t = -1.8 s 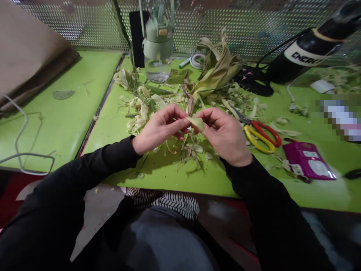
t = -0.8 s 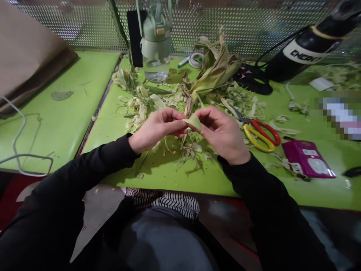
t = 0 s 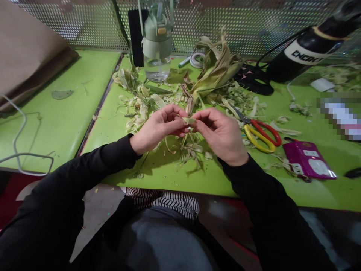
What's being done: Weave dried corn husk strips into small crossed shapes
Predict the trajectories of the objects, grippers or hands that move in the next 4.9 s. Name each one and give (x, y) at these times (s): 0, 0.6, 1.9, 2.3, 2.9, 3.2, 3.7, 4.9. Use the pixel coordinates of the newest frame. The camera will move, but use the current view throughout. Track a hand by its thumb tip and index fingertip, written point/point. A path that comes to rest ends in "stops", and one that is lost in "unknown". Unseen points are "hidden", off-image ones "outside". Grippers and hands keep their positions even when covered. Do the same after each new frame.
woven corn husk piece: (190, 123) (191, 120) (188, 120) (195, 126) (192, 122) (188, 123) (189, 119) (180, 119)
red and yellow scissors: (253, 129) (253, 129) (253, 129) (253, 129) (253, 129) (253, 129) hidden (281, 127)
left hand: (190, 121)/(184, 120) (192, 124)/(183, 120) (186, 121)/(178, 120) (189, 127)/(184, 126) (190, 127)/(187, 121) (187, 120)/(183, 122) (191, 124)/(186, 117) (178, 111)/(174, 113)
right hand: (188, 122)/(190, 122) (189, 118)/(192, 123) (185, 124)/(187, 123) (186, 125)/(197, 121) (188, 119)/(192, 121) (187, 124)/(190, 121) (189, 118)/(191, 121) (286, 130)/(298, 135)

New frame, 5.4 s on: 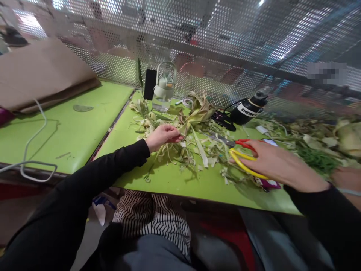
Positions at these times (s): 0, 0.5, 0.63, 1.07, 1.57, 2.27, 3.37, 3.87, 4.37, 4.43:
woven corn husk piece: (183, 138) (184, 137) (185, 135) (185, 136) (185, 138) (185, 141) (186, 141) (198, 147) stops
red and yellow scissors: (237, 151) (216, 154) (215, 154) (215, 156) (215, 158) (234, 158) stops
green stem with husk strands: hidden hidden hidden hidden hidden hidden hidden (165, 148) (181, 147) (182, 145)
left hand: (180, 132)/(178, 133) (183, 135)/(181, 134) (184, 135)/(180, 130) (186, 137)/(183, 123) (186, 138)/(182, 124) (184, 138)/(183, 128) (188, 140)/(186, 123) (172, 135)/(175, 131) (188, 157)/(188, 158) (189, 154)/(190, 153)
right hand: (230, 154)/(238, 149) (209, 162)/(211, 153) (207, 161)/(209, 153) (208, 164)/(210, 160) (208, 165)/(210, 163) (206, 148)/(204, 142) (191, 142)/(187, 142) (197, 143)/(200, 142) (200, 145)/(202, 145) (203, 144)/(205, 144)

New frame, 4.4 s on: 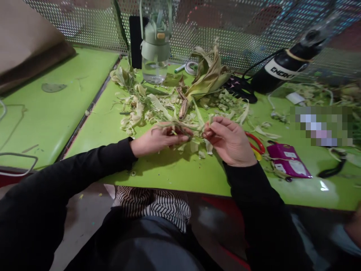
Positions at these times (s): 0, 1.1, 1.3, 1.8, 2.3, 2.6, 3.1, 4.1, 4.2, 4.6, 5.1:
woven corn husk piece: (202, 129) (188, 153) (197, 164) (200, 136) (190, 135) (196, 133) (195, 133) (199, 137) (197, 137) (196, 141) (195, 144)
green stem with husk strands: (178, 127) (184, 136) (201, 186) (153, 140) (152, 129) (152, 129) hidden hidden hidden hidden hidden
left hand: (187, 138)/(190, 136) (182, 125)/(183, 127) (185, 150)/(200, 140) (161, 103)/(170, 85) (190, 145)/(195, 136) (193, 143)/(187, 126) (193, 137)/(184, 131) (194, 140)/(191, 132) (193, 140)/(188, 133) (191, 144)/(193, 142) (194, 147)/(192, 142)
right hand: (207, 124)/(210, 125) (191, 151)/(192, 151) (199, 161)/(199, 161) (205, 128)/(206, 125) (196, 136)/(196, 135) (219, 126)/(221, 122) (208, 132)/(208, 129) (205, 138)/(204, 135) (203, 138)/(202, 136) (199, 138)/(198, 137) (198, 140)/(197, 142)

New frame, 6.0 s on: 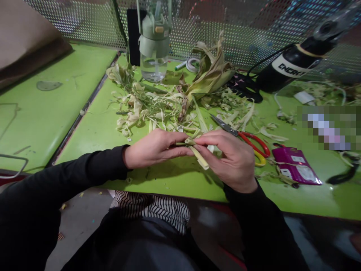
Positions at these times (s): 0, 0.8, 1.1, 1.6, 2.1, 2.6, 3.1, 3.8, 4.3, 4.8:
woven corn husk piece: (193, 148) (193, 145) (196, 145) (192, 149) (192, 151) (192, 152) (191, 151) (191, 141) (191, 137) (190, 136)
left hand: (194, 153)/(185, 150) (196, 149)/(189, 158) (192, 147)/(187, 143) (190, 153)/(187, 140) (189, 154)/(184, 145) (187, 154)/(183, 148) (186, 151)/(181, 146) (194, 147)/(182, 143) (188, 132)/(183, 138) (189, 138)/(189, 142)
right hand: (195, 145)/(191, 145) (195, 147)/(186, 147) (195, 144)/(190, 145) (189, 148)/(192, 150) (188, 151)/(192, 151) (188, 156)/(192, 155) (187, 147)/(189, 149) (190, 139)/(192, 141) (191, 136)/(190, 137) (190, 134)/(193, 137)

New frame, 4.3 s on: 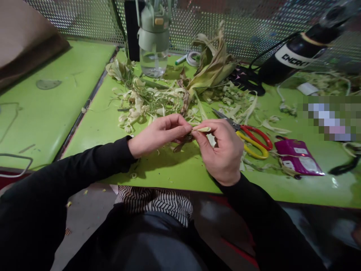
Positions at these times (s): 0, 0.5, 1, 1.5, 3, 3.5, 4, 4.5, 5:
woven corn husk piece: (194, 132) (193, 130) (191, 137) (195, 136) (191, 144) (188, 155) (193, 145) (189, 148) (192, 147)
left hand: (192, 127)/(186, 132) (193, 132)/(193, 136) (192, 140)/(187, 144) (189, 142)/(191, 140) (192, 147)/(192, 144) (187, 159)/(187, 157) (196, 149)/(194, 139) (190, 158)/(188, 145) (201, 150)/(191, 141)
right hand: (194, 131)/(194, 131) (193, 128)/(196, 132) (190, 134)/(194, 135) (194, 132)/(196, 133) (189, 145)/(186, 143) (190, 156)/(186, 155) (194, 145)/(192, 148) (190, 148)/(188, 150) (193, 145)/(194, 147)

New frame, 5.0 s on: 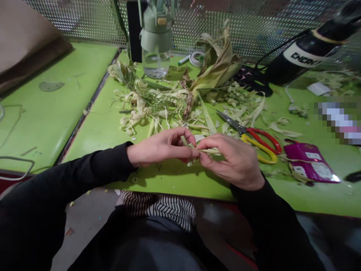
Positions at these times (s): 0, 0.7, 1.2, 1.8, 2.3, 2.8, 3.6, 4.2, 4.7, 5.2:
woven corn husk piece: (196, 152) (189, 154) (192, 151) (191, 151) (198, 150) (193, 147) (192, 150) (195, 151) (193, 149) (182, 125)
left hand: (205, 156)/(195, 146) (187, 152)/(186, 151) (193, 155)/(191, 149) (192, 156)/(188, 148) (197, 150)/(192, 144) (193, 151)/(188, 140) (193, 156)/(186, 147) (195, 157)/(189, 151) (194, 152)/(192, 151) (185, 125)/(178, 124)
right hand: (197, 149)/(197, 152) (193, 157)/(188, 160) (196, 151)/(197, 154) (193, 150)/(193, 153) (197, 149)/(195, 150) (198, 152)/(193, 156) (195, 150)/(195, 154) (197, 150)/(197, 153) (194, 147)/(205, 140) (226, 130)/(228, 131)

